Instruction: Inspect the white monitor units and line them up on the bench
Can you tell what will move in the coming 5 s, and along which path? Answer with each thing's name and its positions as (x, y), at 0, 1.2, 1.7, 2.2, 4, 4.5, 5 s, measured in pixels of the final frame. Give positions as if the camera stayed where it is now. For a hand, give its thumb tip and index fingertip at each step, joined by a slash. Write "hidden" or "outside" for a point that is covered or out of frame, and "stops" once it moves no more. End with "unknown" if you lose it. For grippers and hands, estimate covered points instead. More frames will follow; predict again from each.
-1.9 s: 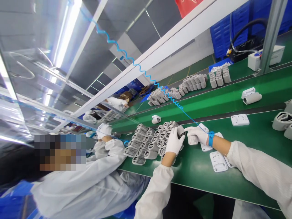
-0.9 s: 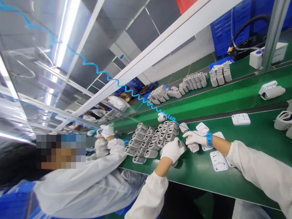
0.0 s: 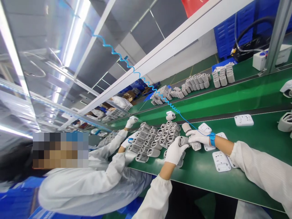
grey rolled wrist cuff: (184, 142) (181, 136) stops
grey rolled wrist cuff: (196, 145) (196, 145) (196, 145) (196, 145) (191, 147) (197, 118) (209, 117)
white monitor unit: (205, 129) (205, 129) (205, 129) (205, 129) (205, 129) (205, 129) (208, 124)
grey rolled wrist cuff: hidden (177, 157) (177, 157) (177, 157) (182, 148) (180, 145) (180, 145)
left hand: (185, 145)/(181, 136) (169, 156)/(172, 148) (170, 151)/(172, 149) (169, 149)/(169, 147) (183, 152)/(188, 147) (202, 139)/(200, 129) (212, 129)/(207, 121)

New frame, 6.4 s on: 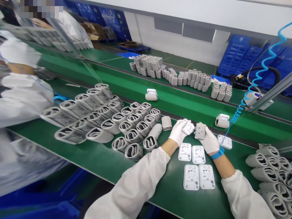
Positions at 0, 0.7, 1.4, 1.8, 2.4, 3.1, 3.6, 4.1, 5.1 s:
grey rolled wrist cuff: (200, 131) (203, 131) (205, 133) (204, 130) (202, 134) (198, 133) (202, 137) (205, 138) (194, 125)
white monitor unit: (188, 128) (192, 127) (198, 130) (195, 131) (195, 133) (194, 127) (198, 130) (202, 132) (195, 133)
left hand: (188, 120)/(186, 121) (191, 124)/(192, 115) (193, 128)/(198, 119) (194, 128)/(193, 122) (197, 132)/(197, 130) (191, 128)/(192, 126) (187, 126)/(189, 126) (195, 133)/(192, 129) (191, 123)/(190, 123)
right hand: (204, 126)/(200, 123) (200, 129)/(196, 125) (194, 133)/(194, 127) (194, 135)/(198, 125) (197, 140)/(193, 127) (204, 133)/(202, 121) (202, 129)/(199, 126) (198, 133)/(195, 128) (200, 130)/(195, 128)

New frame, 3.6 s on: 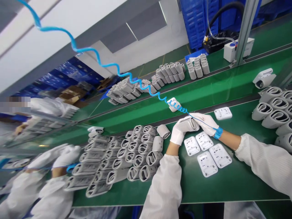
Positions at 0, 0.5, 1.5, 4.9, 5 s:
grey rolled wrist cuff: (163, 131) (163, 131) (163, 131) (165, 124) (168, 118)
grey rolled wrist cuff: (190, 125) (192, 125) (182, 117) (200, 97) (200, 97)
white monitor unit: (187, 119) (188, 120) (180, 126) (176, 105) (176, 105)
left hand: (184, 119)/(184, 118) (190, 122)/(187, 120) (181, 116)/(182, 116) unknown
right hand: (191, 116)/(190, 113) (191, 122)/(189, 117) (190, 119)/(188, 117) (162, 124)/(164, 117) (169, 116)/(169, 107)

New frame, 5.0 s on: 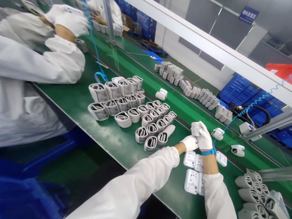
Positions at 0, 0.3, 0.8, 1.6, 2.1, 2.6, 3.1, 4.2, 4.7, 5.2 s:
grey rolled wrist cuff: (196, 128) (209, 136) (201, 140) (232, 159) (223, 153) (214, 148) (206, 144) (206, 145) (202, 145) (203, 142)
white monitor unit: (221, 159) (221, 159) (221, 159) (221, 159) (208, 151) (197, 144) (194, 141) (197, 140) stops
left hand: (204, 140)/(202, 139) (199, 134)/(201, 135) (202, 141)/(200, 131) (200, 149)/(204, 142) (199, 152)/(201, 139) (195, 148)/(198, 137) (197, 138)/(195, 132) (201, 133)/(202, 132) (201, 134)/(201, 132) (202, 139)/(200, 138)
right hand: (199, 129)/(198, 122) (211, 140)/(212, 130) (203, 142)/(202, 136) (226, 154)/(233, 152) unknown

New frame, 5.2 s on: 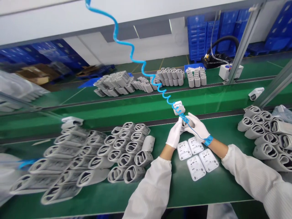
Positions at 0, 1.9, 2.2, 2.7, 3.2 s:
grey rolled wrist cuff: (185, 123) (185, 131) (187, 131) (188, 130) (181, 125)
white monitor unit: (181, 125) (185, 125) (186, 124) (187, 123) (186, 121)
left hand: (182, 121)/(184, 119) (183, 127)/(181, 125) (184, 127)/(183, 125) (186, 127)/(185, 123) (181, 122)/(179, 119)
right hand: (185, 122)/(184, 117) (186, 128)/(183, 124) (187, 128)/(186, 123) (188, 125)/(187, 119) (185, 128)/(184, 117)

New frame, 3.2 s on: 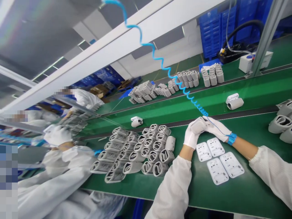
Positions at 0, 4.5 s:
left hand: (198, 122)/(197, 119) (209, 135)/(215, 128)
right hand: (203, 129)/(201, 118) (184, 131)/(187, 124)

